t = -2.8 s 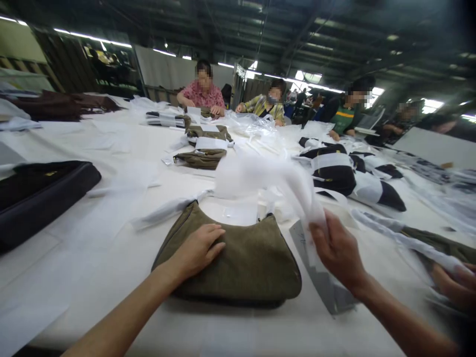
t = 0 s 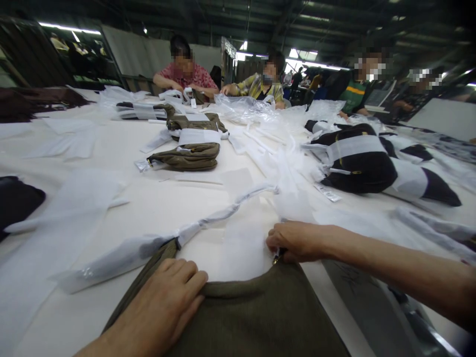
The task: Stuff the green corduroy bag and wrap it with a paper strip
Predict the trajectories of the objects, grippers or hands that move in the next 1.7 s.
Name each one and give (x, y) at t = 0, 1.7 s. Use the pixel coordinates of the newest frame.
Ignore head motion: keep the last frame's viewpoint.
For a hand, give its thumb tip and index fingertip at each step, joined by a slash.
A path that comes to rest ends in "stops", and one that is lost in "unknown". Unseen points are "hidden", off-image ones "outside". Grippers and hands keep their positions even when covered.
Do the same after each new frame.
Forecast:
green corduroy bag: (234, 317) (227, 328)
left hand: (198, 291)/(204, 294) (191, 265)/(192, 256)

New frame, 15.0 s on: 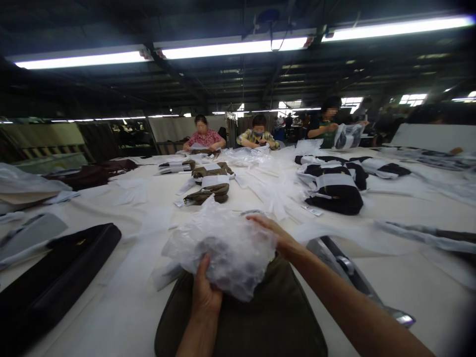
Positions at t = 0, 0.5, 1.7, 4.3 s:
green corduroy bag: (245, 315) (245, 315) (250, 264) (242, 289)
clear bubble wrap sheet: (222, 250) (216, 241) (237, 211) (238, 265)
left hand: (213, 255)/(208, 248) (211, 247)/(204, 239) (241, 261)/(234, 263) (249, 275)/(251, 246)

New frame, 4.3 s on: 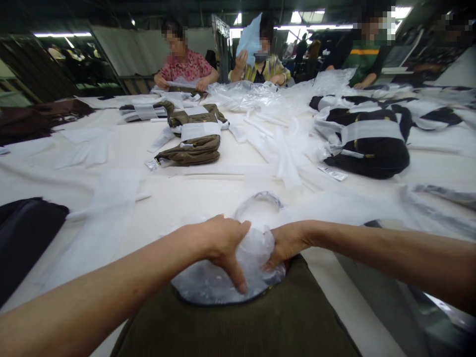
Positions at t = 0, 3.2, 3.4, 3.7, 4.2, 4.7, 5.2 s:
green corduroy bag: (238, 325) outside outside outside hidden outside outside
clear bubble wrap sheet: (232, 268) (198, 299) (199, 298) (217, 293) (207, 305) (195, 321) (183, 320)
left hand: (251, 295)/(251, 232) (224, 273)/(219, 260) (229, 275)/(221, 265) (233, 280)/(226, 272) unknown
right hand: (267, 272)/(258, 266) outside unknown

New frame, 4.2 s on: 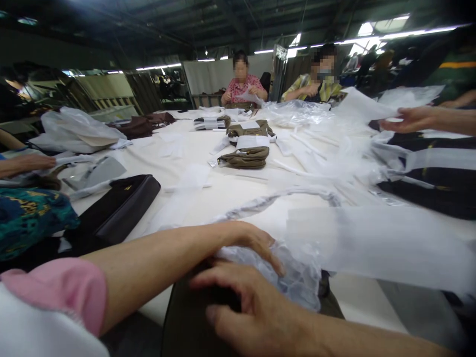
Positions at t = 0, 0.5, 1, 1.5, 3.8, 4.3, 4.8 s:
green corduroy bag: (238, 319) (264, 323) (270, 318) (259, 298) (281, 296) (285, 303) (278, 304)
clear bubble wrap sheet: (256, 262) (249, 266) (240, 264) (235, 247) (302, 271) (304, 277) (289, 265)
right hand: (221, 314)/(191, 297) (309, 294)/(302, 289) (302, 270)/(306, 273) (255, 255)/(244, 227) (274, 274)/(265, 275) (303, 275)/(295, 279) (274, 250)/(275, 246)

